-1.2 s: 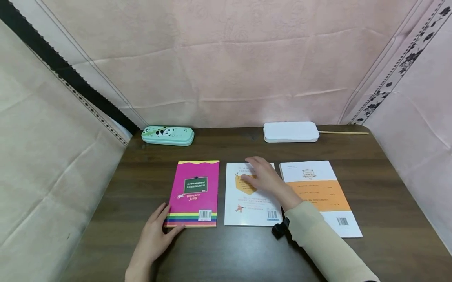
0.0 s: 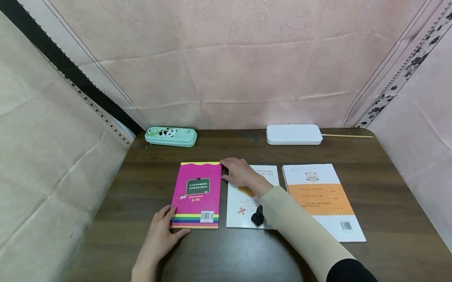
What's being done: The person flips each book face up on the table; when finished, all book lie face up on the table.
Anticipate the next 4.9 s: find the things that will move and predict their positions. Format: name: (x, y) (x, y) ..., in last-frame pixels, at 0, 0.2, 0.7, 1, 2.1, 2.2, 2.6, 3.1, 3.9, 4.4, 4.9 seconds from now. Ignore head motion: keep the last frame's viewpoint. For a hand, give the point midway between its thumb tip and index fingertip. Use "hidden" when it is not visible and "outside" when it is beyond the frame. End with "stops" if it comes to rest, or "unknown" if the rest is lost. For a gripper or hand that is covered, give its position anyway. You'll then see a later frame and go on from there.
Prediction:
pink ABC book: (196, 194) (196, 194) (197, 194) (197, 195) (203, 196) (202, 197) (199, 196) (201, 186) (199, 180) (198, 179) (198, 183)
right hand: (219, 169) (218, 170) (217, 169) (218, 168) (221, 169) (221, 167) (218, 167) (218, 159) (219, 152) (220, 149) (220, 148)

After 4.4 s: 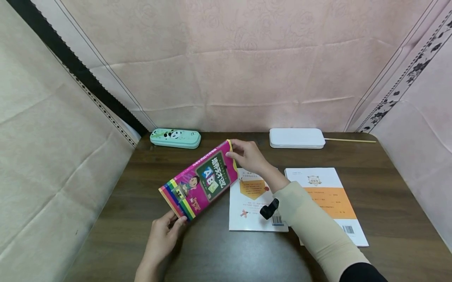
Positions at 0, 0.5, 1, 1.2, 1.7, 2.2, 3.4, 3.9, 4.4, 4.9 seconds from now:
pink ABC book: (201, 179) (201, 183) (210, 189) (209, 190) (208, 191) (204, 199) (201, 199) (199, 196) stops
left hand: (185, 214) (185, 214) (178, 206) (174, 202) (172, 201) (171, 209) (180, 217) (179, 215) (183, 211) (194, 208)
right hand: (223, 150) (223, 149) (222, 153) (222, 154) (221, 160) (228, 175) (225, 176) (219, 172) (221, 169) (234, 167)

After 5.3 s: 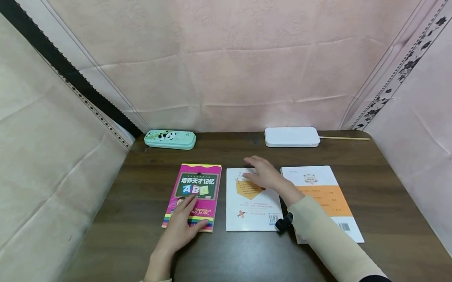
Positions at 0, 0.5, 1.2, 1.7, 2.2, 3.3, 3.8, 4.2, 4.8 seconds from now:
white cartoon cat book: (254, 198) (254, 198) (254, 198) (254, 198) (255, 197) (254, 184) (253, 177) (248, 175) (244, 181)
left hand: (202, 209) (216, 206) (236, 217) (236, 217) (234, 215) (225, 205) (223, 203) stops
right hand: (241, 167) (257, 168) (266, 170) (268, 171) (272, 174) (277, 162) (277, 154) (275, 150) (267, 147)

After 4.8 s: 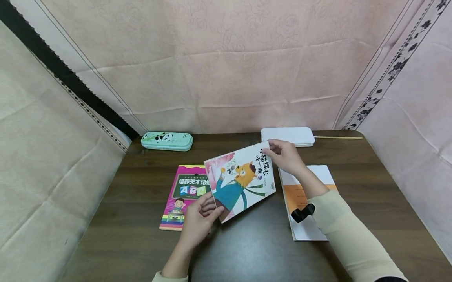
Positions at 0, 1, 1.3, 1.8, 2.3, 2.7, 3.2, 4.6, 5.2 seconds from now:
white cartoon cat book: (241, 180) (239, 198) (240, 198) (240, 198) (244, 196) (247, 196) stops
left hand: (219, 199) (207, 200) (209, 204) (213, 206) (217, 209) (221, 213) (224, 215) (275, 217) (290, 223)
right hand: (263, 147) (245, 167) (258, 169) (269, 183) (269, 178) (268, 175) (267, 172) (312, 167) (316, 170)

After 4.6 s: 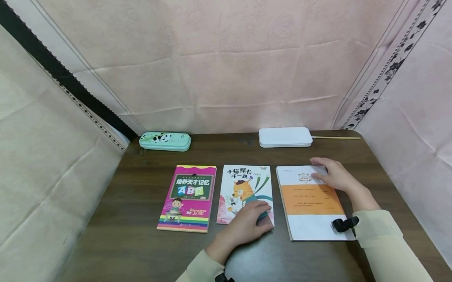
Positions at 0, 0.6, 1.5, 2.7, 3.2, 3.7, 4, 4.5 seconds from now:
orange and white book: (312, 201) (312, 202) (310, 200) (314, 199) (315, 188) (308, 179) (307, 187) (302, 200)
left hand: (271, 217) (287, 223) (287, 222) (290, 224) (289, 215) (286, 210) (290, 217) (278, 202)
right hand: (309, 168) (313, 170) (322, 173) (337, 173) (336, 158) (327, 147) (315, 146) (294, 162)

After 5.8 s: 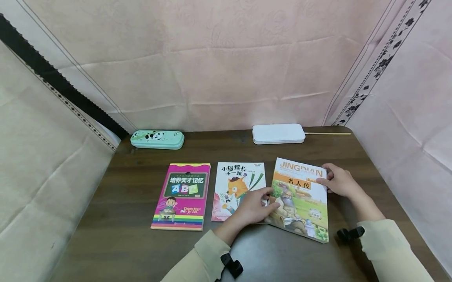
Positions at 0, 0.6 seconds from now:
right hand: (317, 174) (312, 163)

